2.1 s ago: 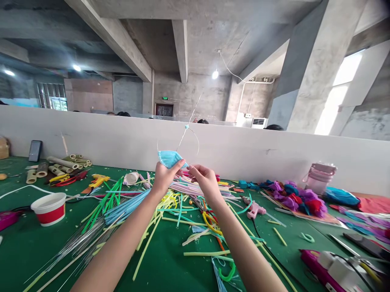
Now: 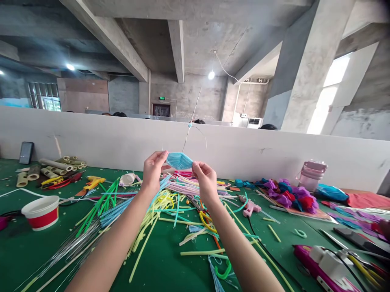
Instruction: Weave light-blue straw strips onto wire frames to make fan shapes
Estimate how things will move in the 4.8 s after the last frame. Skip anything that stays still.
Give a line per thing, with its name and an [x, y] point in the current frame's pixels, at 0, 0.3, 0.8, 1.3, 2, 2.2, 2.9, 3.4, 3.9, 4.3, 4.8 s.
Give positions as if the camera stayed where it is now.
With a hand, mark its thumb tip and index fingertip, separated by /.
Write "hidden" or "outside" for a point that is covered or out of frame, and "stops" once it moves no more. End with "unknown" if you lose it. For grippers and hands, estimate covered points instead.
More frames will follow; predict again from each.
round wire fan frame with light-blue weave: [180, 159] [181, 159] [185, 159] [183, 161] [170, 165] [169, 163] [179, 177] [187, 177] [188, 178] [179, 194] [177, 208]
left hand: [168, 152]/[169, 154] [174, 155]/[173, 159] [175, 155]/[176, 160] [172, 156]/[171, 159] [170, 161]/[169, 161] [172, 161]/[170, 159] [183, 175]/[182, 169] [186, 177]/[183, 181] [185, 173]/[178, 179] [162, 185]/[156, 188] [160, 192]/[159, 189]
right hand: [194, 162]/[193, 166] [195, 162]/[193, 166] [197, 161]/[194, 164] [195, 161]/[194, 169] [206, 160]/[196, 163] [205, 162]/[192, 167] [188, 169]/[183, 177] [187, 171]/[186, 176] [187, 172]/[187, 176] [179, 188]/[181, 191] [180, 192]/[181, 193]

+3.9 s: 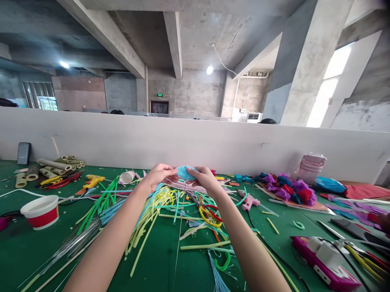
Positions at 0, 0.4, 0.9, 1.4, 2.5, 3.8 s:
round wire fan frame with light-blue weave: [186, 174] [178, 190] [176, 204] [176, 204] [179, 197] [181, 171]
light-blue straw strip: hidden hidden hidden [182, 177] [209, 178] hidden
left hand: [183, 170]/[177, 176] [161, 182]/[155, 185] [159, 189]/[158, 186] [180, 180]/[179, 181] [179, 190]/[173, 189] [176, 170]/[175, 164]
right hand: [185, 168]/[186, 173] [178, 185]/[180, 188] [179, 189]/[181, 190] [188, 169]/[187, 175] [221, 152]/[218, 164] unknown

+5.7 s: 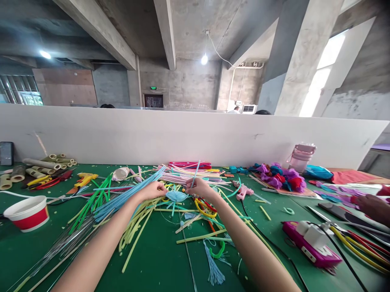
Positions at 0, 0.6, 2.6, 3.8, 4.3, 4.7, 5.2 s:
round wire fan frame with light-blue weave: [177, 197] [177, 197] [177, 203] stops
light-blue straw strip: [195, 178] [199, 184] [189, 189] [188, 190] [187, 191] [187, 192] [179, 191]
right hand: [186, 193]/[186, 186] [192, 192]/[190, 194] [186, 203]/[183, 203] [184, 202]/[183, 202] [182, 204]/[183, 205] stops

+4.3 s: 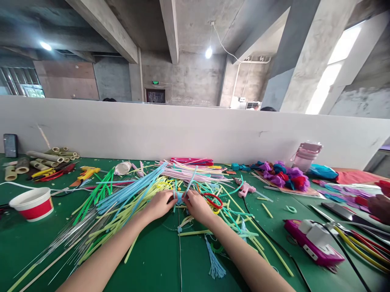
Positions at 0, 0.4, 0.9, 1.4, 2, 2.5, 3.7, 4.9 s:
light-blue straw strip: [190, 186] [190, 187] [182, 186] [180, 185] [177, 184] [190, 185] [172, 182] [181, 184]
left hand: [178, 199]/[177, 201] [175, 201]/[179, 201] [177, 199]/[179, 201] [179, 199]/[179, 203] [179, 199]/[178, 201] [179, 199]/[178, 201] [178, 188]/[178, 190] [176, 204]/[180, 198]
right hand: [185, 198]/[185, 200] [184, 200]/[185, 201] [184, 199]/[183, 201] [183, 198]/[182, 201] [182, 196]/[181, 199] [186, 195]/[182, 194] [184, 188]/[187, 193] [182, 196]/[184, 195]

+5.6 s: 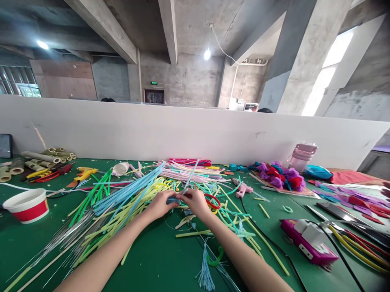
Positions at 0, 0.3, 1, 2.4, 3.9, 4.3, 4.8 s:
round wire fan frame with light-blue weave: [174, 201] [173, 202] [174, 202] [176, 206] [169, 166] [170, 139] [176, 143]
light-blue straw strip: [187, 183] [178, 184] [172, 192] hidden [152, 198] [161, 173] [165, 178]
left hand: [178, 203]/[180, 199] [179, 205]/[179, 204] [180, 207]/[178, 203] [180, 204]/[181, 204] [162, 165]/[172, 163] [180, 146]/[177, 147] [187, 149]/[183, 152]
right hand: [177, 195]/[177, 197] [174, 198]/[173, 201] [176, 196]/[179, 200] [183, 199]/[184, 198] [180, 169]/[180, 169] [199, 131]/[202, 129] [200, 135]/[206, 132]

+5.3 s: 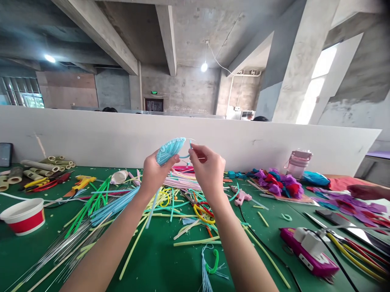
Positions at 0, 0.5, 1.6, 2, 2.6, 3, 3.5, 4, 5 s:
round wire fan frame with light-blue weave: [171, 151] [165, 150] [177, 162] [178, 165] [175, 162] [174, 160] [174, 161] [174, 161] [159, 148]
light-blue straw strip: [158, 191] [155, 184] [165, 207] [166, 222] [163, 218] [159, 218] [161, 214] [159, 215] [174, 180]
left hand: [180, 155]/[177, 157] [177, 157]/[174, 161] [188, 169]/[182, 163] [191, 173]/[186, 170] [187, 169]/[185, 169] [185, 165]/[183, 165] [185, 166]/[183, 165] [186, 166]/[184, 165] [163, 148]/[160, 150]
right hand: [192, 150]/[189, 146] [195, 148]/[196, 149] [194, 151]/[191, 154] [192, 157]/[194, 156] [190, 158]/[190, 155] [187, 158]/[189, 157] [185, 158]/[188, 158] [184, 160]/[185, 161] [171, 172]/[179, 181]

